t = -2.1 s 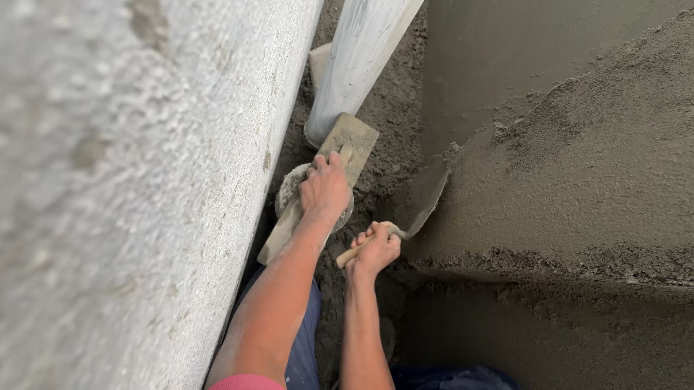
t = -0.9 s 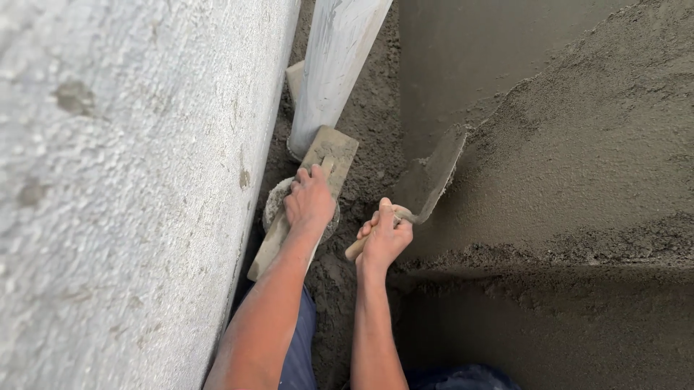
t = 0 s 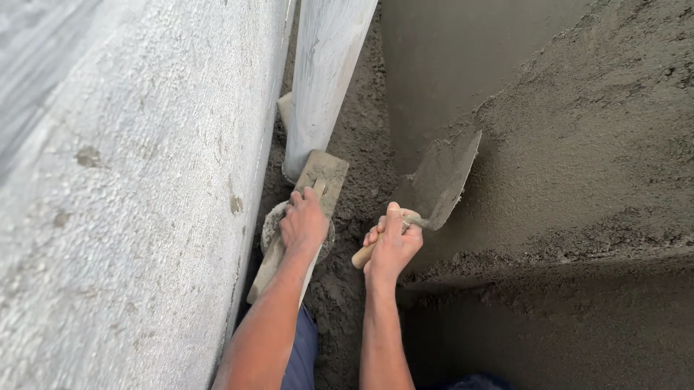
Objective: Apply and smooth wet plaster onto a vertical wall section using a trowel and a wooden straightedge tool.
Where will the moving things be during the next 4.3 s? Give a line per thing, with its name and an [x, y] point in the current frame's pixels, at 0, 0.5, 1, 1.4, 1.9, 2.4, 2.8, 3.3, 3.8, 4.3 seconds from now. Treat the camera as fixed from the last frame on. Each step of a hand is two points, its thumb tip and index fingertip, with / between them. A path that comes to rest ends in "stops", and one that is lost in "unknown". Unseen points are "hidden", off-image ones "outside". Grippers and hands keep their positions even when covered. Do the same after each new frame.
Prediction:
steel trowel with wooden handle: [439, 206] [458, 193] [480, 146] [504, 171] [360, 277] [341, 300] [337, 279] [442, 138] [629, 18] [609, 117]
rectangular wooden plastering float: [300, 225] [299, 232] [297, 233] [299, 232] [310, 218] [313, 217] [306, 221] stops
right hand: [395, 205]/[390, 220] [413, 194]/[407, 204] [429, 145]/[422, 160] [456, 171]/[443, 182] [344, 295]/[355, 293] [336, 325]/[345, 317] [324, 301]/[338, 294] [402, 168]/[417, 153] [572, 46]/[571, 39] [550, 136]/[547, 134]

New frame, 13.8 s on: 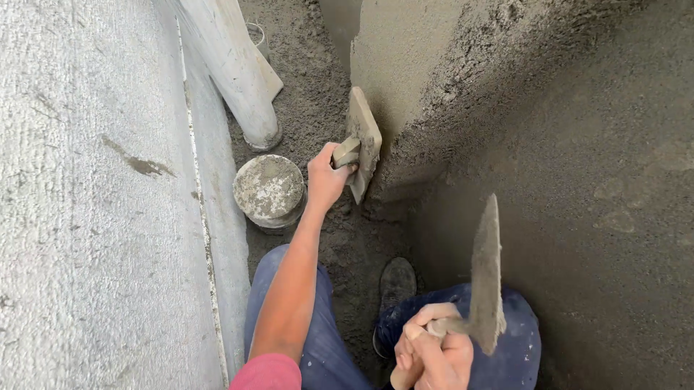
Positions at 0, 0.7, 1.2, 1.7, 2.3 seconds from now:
steel trowel with wooden handle: [475, 309] [369, 281] [340, 260] [346, 226] [349, 213]
rectangular wooden plastering float: [362, 144] [317, 138] [285, 134] [267, 132] [271, 140]
left hand: [351, 167]/[343, 152] [311, 169]/[295, 151] [297, 165]/[277, 149] [279, 164]/[256, 152] [280, 169]/[257, 158]
right hand: [402, 318]/[408, 315] [356, 303]/[368, 298] [334, 280]/[343, 277] [328, 240]/[330, 239] [318, 230]/[328, 232]

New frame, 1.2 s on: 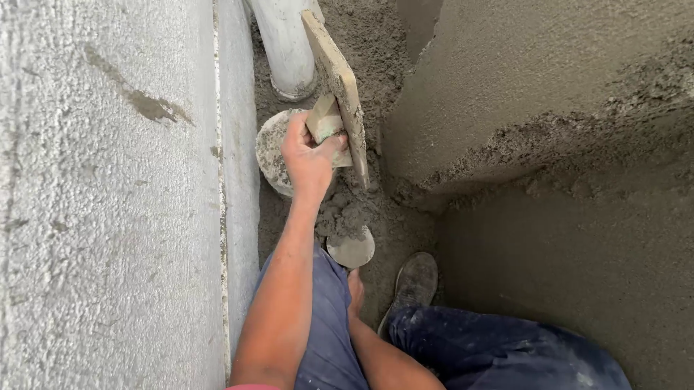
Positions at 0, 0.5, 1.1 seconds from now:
steel trowel with wooden handle: [350, 248] [368, 215] [384, 208]
rectangular wooden plastering float: [337, 100] [319, 93] [321, 103]
left hand: [342, 140]/[323, 115] [322, 135]/[299, 113] [322, 140]/[299, 121]
right hand: [341, 269]/[349, 266] [345, 225]/[347, 225] [344, 218]/[354, 223]

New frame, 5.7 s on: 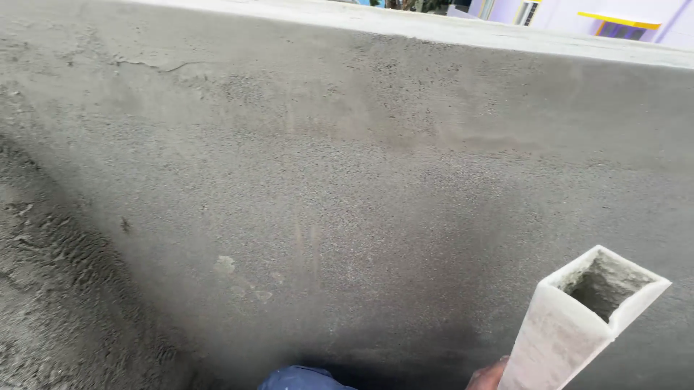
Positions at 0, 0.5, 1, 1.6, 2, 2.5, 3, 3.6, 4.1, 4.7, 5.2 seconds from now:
long pale straightedge bar: hidden hidden [81, 293] outside outside [23, 338] [27, 328] [49, 308] [56, 307] [35, 311] [28, 325]

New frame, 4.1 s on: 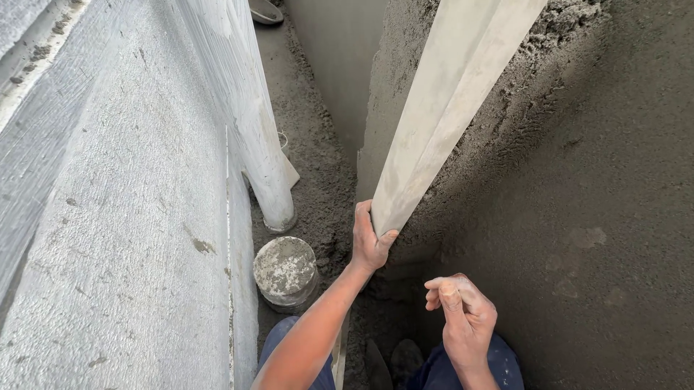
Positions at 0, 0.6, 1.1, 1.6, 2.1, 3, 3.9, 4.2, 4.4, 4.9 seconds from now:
long pale straightedge bar: [428, 132] [433, 124] [413, 127] [402, 114] [422, 113] [398, 117] [412, 97] [404, 105] [400, 103] [451, 90]
left hand: [396, 234]/[378, 203] [404, 216]/[381, 187] [397, 213]/[374, 186] [389, 211]/[371, 189] [404, 197]/[375, 167] [384, 204]/[363, 179] [397, 175]/[373, 152] [385, 191]/[364, 166] [382, 193]/[360, 171] [435, 154]/[400, 120]

